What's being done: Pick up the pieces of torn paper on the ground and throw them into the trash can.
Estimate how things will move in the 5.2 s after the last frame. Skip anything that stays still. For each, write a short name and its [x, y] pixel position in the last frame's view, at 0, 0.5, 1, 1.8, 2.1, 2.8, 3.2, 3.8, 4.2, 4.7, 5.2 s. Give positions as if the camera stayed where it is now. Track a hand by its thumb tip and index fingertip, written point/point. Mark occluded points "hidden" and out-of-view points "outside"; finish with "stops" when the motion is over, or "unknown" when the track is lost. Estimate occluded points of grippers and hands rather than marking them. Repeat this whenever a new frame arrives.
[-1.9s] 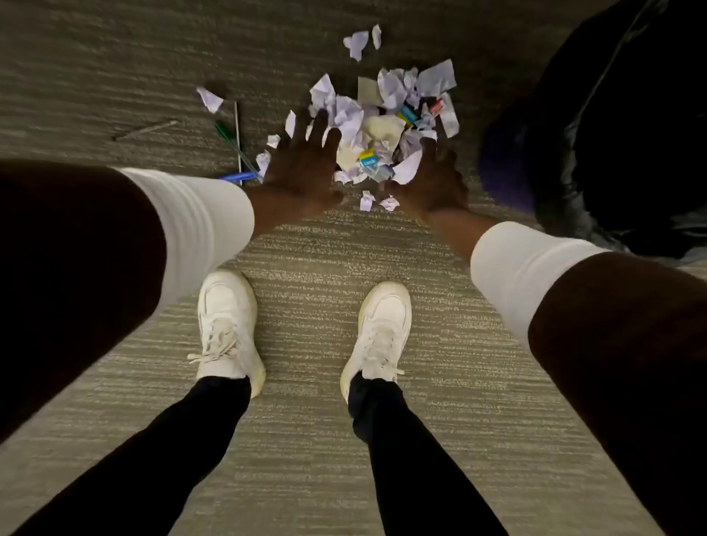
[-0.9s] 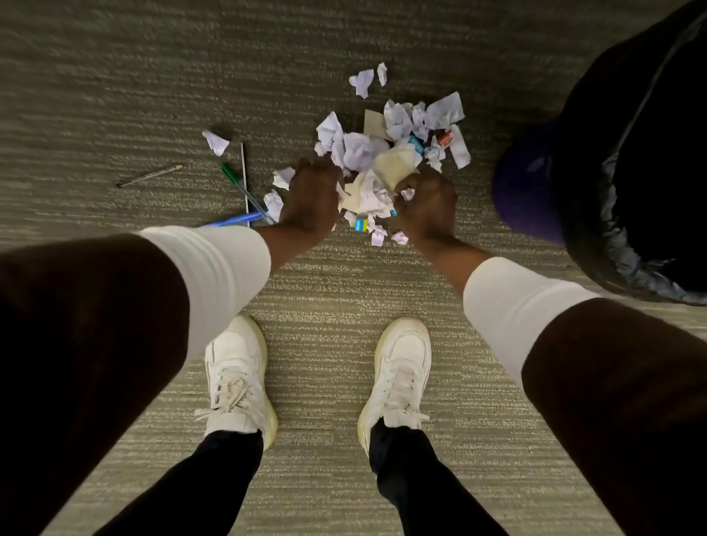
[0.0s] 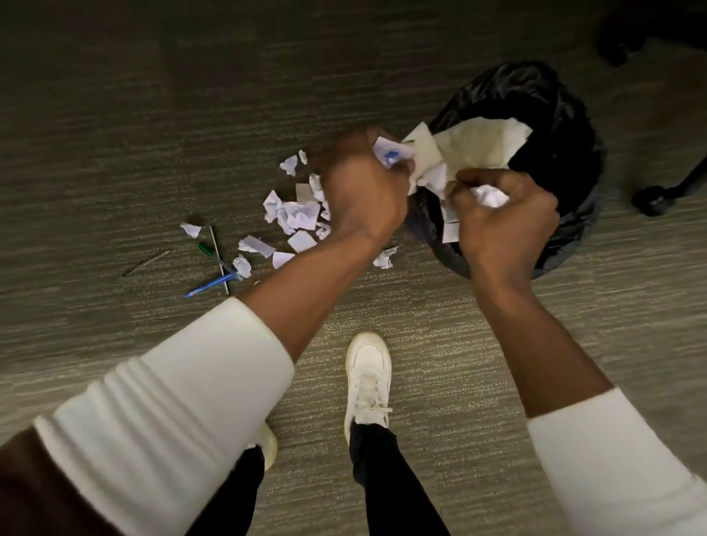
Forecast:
bunch of torn paper scraps: [442, 171] [455, 188] [466, 203] hidden hidden hidden hidden hidden hidden hidden hidden
bunch of torn paper scraps: hidden [319, 241] [319, 241] [319, 241] [312, 243] [317, 243] [383, 195] hidden hidden hidden hidden
bunch of torn paper scraps: [296, 210] [296, 210] [296, 210] [296, 210] [296, 210] [296, 210] [296, 210] [296, 210] [296, 210] [296, 210] [315, 216]
left hand: [406, 163]/[402, 155] [544, 167]/[500, 155] [364, 220]/[363, 230] [308, 269]/[276, 234] [287, 269]/[289, 248] [297, 249]/[292, 243] [372, 187]/[363, 198] [506, 201]/[480, 182] [358, 211]/[360, 210] [308, 245]/[271, 211] [313, 242]/[296, 199]
right hand: [456, 183]/[463, 170] [539, 184]/[536, 176] [410, 239]/[407, 232] [309, 248]/[359, 221] [311, 260]/[316, 221] [341, 256]/[344, 244] [400, 232]/[403, 220] [517, 208]/[533, 188] [401, 211]/[397, 196] [320, 227]/[344, 184] [315, 219]/[325, 169]

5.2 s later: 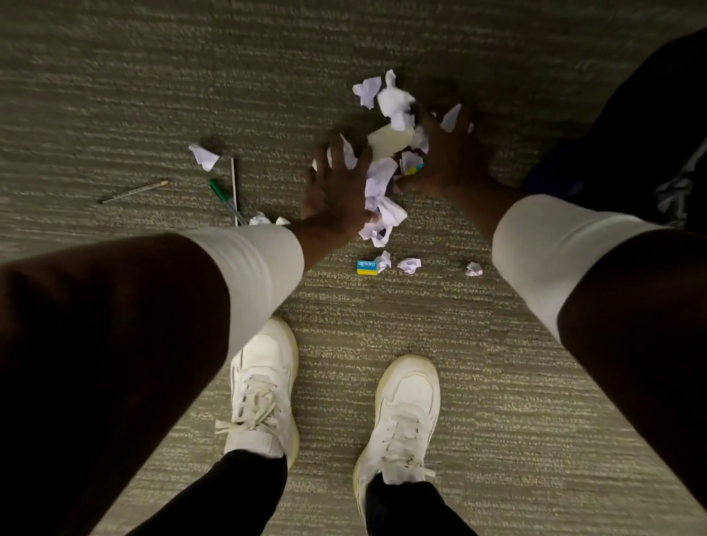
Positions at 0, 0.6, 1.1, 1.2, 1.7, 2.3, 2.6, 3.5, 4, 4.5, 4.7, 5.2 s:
bunch of torn paper scraps: [389, 177] [370, 218] [460, 206] [526, 186] outside outside outside hidden hidden hidden hidden hidden
bunch of torn paper scraps: hidden hidden hidden hidden [457, 249] [457, 249] [457, 249] [399, 234] [382, 239] [401, 233] [401, 226] [396, 227]
left hand: [373, 215]/[365, 146] [331, 227]/[333, 215] [397, 208]/[405, 200] [471, 188]/[474, 173] outside outside [428, 313]/[417, 297] [360, 269]/[380, 251] [356, 263]/[365, 263] [359, 260]/[366, 254] [364, 249]/[371, 242] [353, 263]/[361, 241]
right hand: [387, 183]/[420, 108] [405, 210]/[410, 185] [503, 217]/[508, 200] [571, 217]/[585, 195] outside outside [514, 295]/[521, 271] [397, 260]/[408, 216] [407, 263]/[401, 244] [432, 243]/[445, 233] [411, 230]/[433, 222] [388, 244]/[416, 213]

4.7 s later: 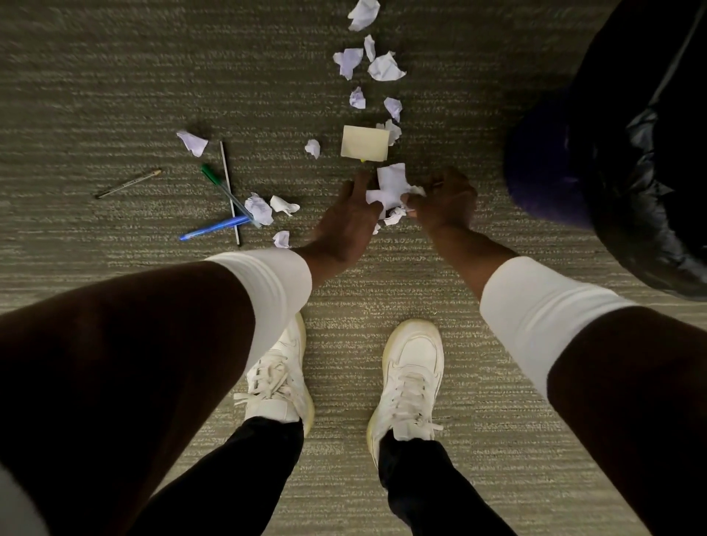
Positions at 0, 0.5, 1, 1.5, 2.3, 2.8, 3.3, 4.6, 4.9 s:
bunch of torn paper scraps: [392, 193] [387, 195] [368, 192] [358, 200] [653, 131] outside hidden hidden hidden
small crumpled paper ball: [463, 218] [463, 218] [463, 218] [463, 218] [463, 218] [463, 218] [463, 218] [439, 228] [430, 253]
few crumpled paper scraps: [270, 210] [270, 210] [270, 210] [270, 210] [270, 210] [270, 210] [270, 210] [301, 215] [325, 231]
left hand: [359, 221]/[365, 214] [350, 236]/[355, 213] [348, 239]/[347, 218] [338, 248]/[334, 228] [584, 121]/[549, 125] outside [483, 226]/[490, 219] [283, 235]/[297, 227] [305, 250]/[317, 247]
right hand: [403, 198]/[424, 188] [381, 214]/[406, 181] [370, 208]/[385, 176] [381, 203]/[384, 199] [644, 173]/[651, 173] outside [536, 227]/[535, 221] [446, 234]/[441, 228] [427, 253]/[423, 250]

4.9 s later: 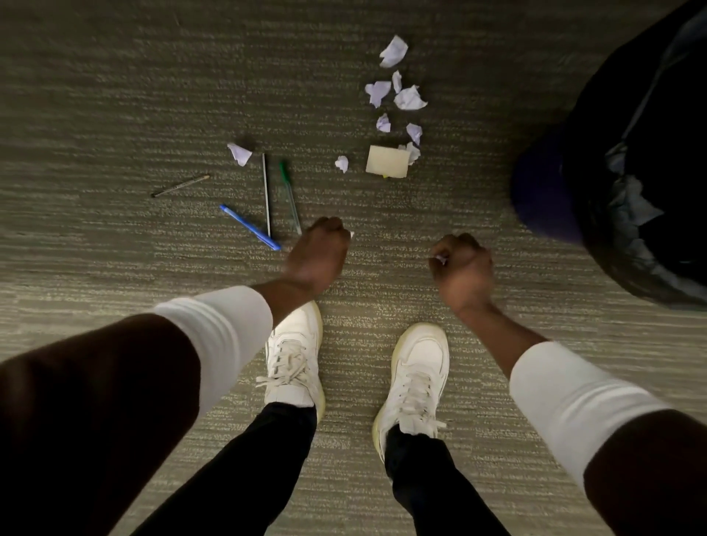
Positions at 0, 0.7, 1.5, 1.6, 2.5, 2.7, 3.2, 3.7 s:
beige paper card: [388, 161] [388, 161] [388, 161] [388, 161] [396, 171] [381, 192] [372, 192] [361, 199]
few crumpled paper scraps: [349, 234] [667, 133] hidden hidden hidden hidden hidden hidden
few crumpled paper scraps: [408, 118] [408, 118] [408, 118] [408, 118] [402, 129] [403, 146] [397, 163] [403, 196]
left hand: [329, 251]/[340, 249] [617, 174]/[625, 160] [530, 158]/[525, 167] [458, 166]/[451, 177] [381, 182]/[390, 151] [365, 187]/[380, 162] [352, 189]/[375, 174] [333, 204]/[350, 193]
right hand: [437, 260]/[434, 257] [683, 179]/[685, 162] [605, 181]/[594, 152] [521, 181]/[514, 161] [402, 165]/[378, 114] [413, 167]/[384, 137] [403, 187]/[394, 166] [411, 195]/[406, 188]

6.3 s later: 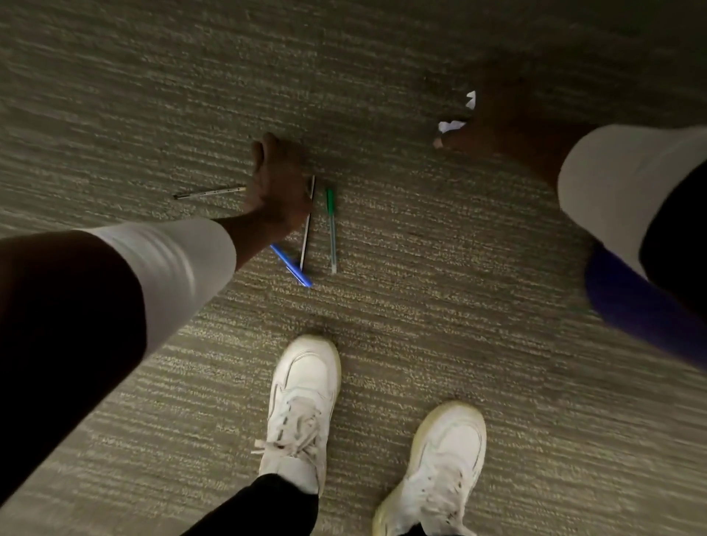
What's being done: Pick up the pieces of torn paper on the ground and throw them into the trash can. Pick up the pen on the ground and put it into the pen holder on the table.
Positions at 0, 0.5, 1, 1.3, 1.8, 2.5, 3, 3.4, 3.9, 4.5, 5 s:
blue pen: [289, 263] [289, 263] [289, 263] [289, 263] [289, 263] [289, 263] [289, 263] [289, 263] [289, 263] [289, 263] [254, 254]
green-capped pen: [333, 230] [333, 230] [333, 230] [333, 230] [333, 230] [333, 230] [333, 230] [333, 230] [330, 229] [316, 237] [273, 246]
black and silver striped pencil: [306, 227] [306, 227] [306, 227] [306, 227] [306, 227] [306, 227] [306, 227] [306, 227] [309, 214] [235, 176] [215, 187]
clear pen with gold tip: [210, 192] [210, 192] [210, 192] [210, 192] [210, 192] [210, 192] [210, 192] [210, 192] [210, 192] [210, 192] [229, 193]
few crumpled paper scraps: hidden [436, 173] [484, 268] [608, 318] outside hidden hidden hidden hidden hidden hidden

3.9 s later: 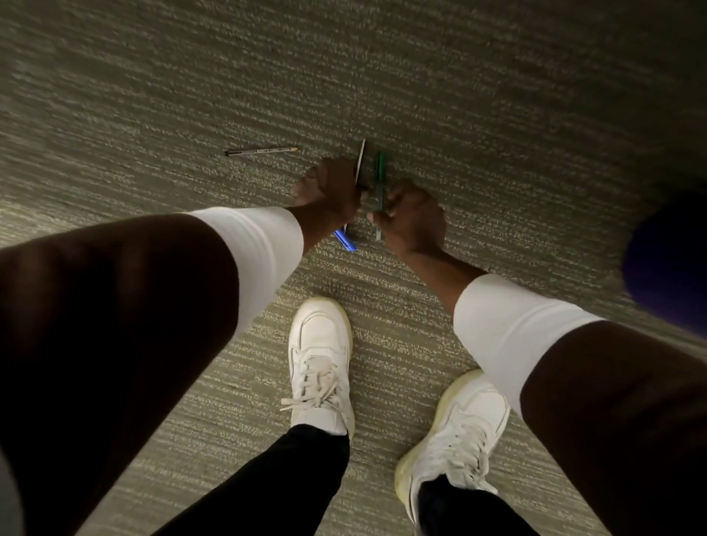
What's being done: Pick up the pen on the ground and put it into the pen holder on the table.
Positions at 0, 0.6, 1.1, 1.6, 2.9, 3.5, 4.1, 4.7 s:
blue pen: [344, 239] [344, 239] [313, 214] [345, 229] hidden hidden hidden hidden
green-capped pen: [380, 196] [366, 202] [321, 208] [359, 217] hidden hidden hidden hidden
black and silver striped pencil: [357, 180] [296, 134] [269, 145] [283, 165] hidden hidden hidden hidden
clear pen with gold tip: [262, 150] [262, 150] [276, 154] hidden hidden hidden hidden hidden
left hand: [368, 193]/[354, 195] [295, 147]/[294, 144] [253, 151]/[256, 151] [271, 171]/[265, 170] unknown
right hand: [370, 212]/[390, 198] [365, 220]/[373, 212] [324, 227]/[333, 212] [356, 241]/[365, 239] unknown

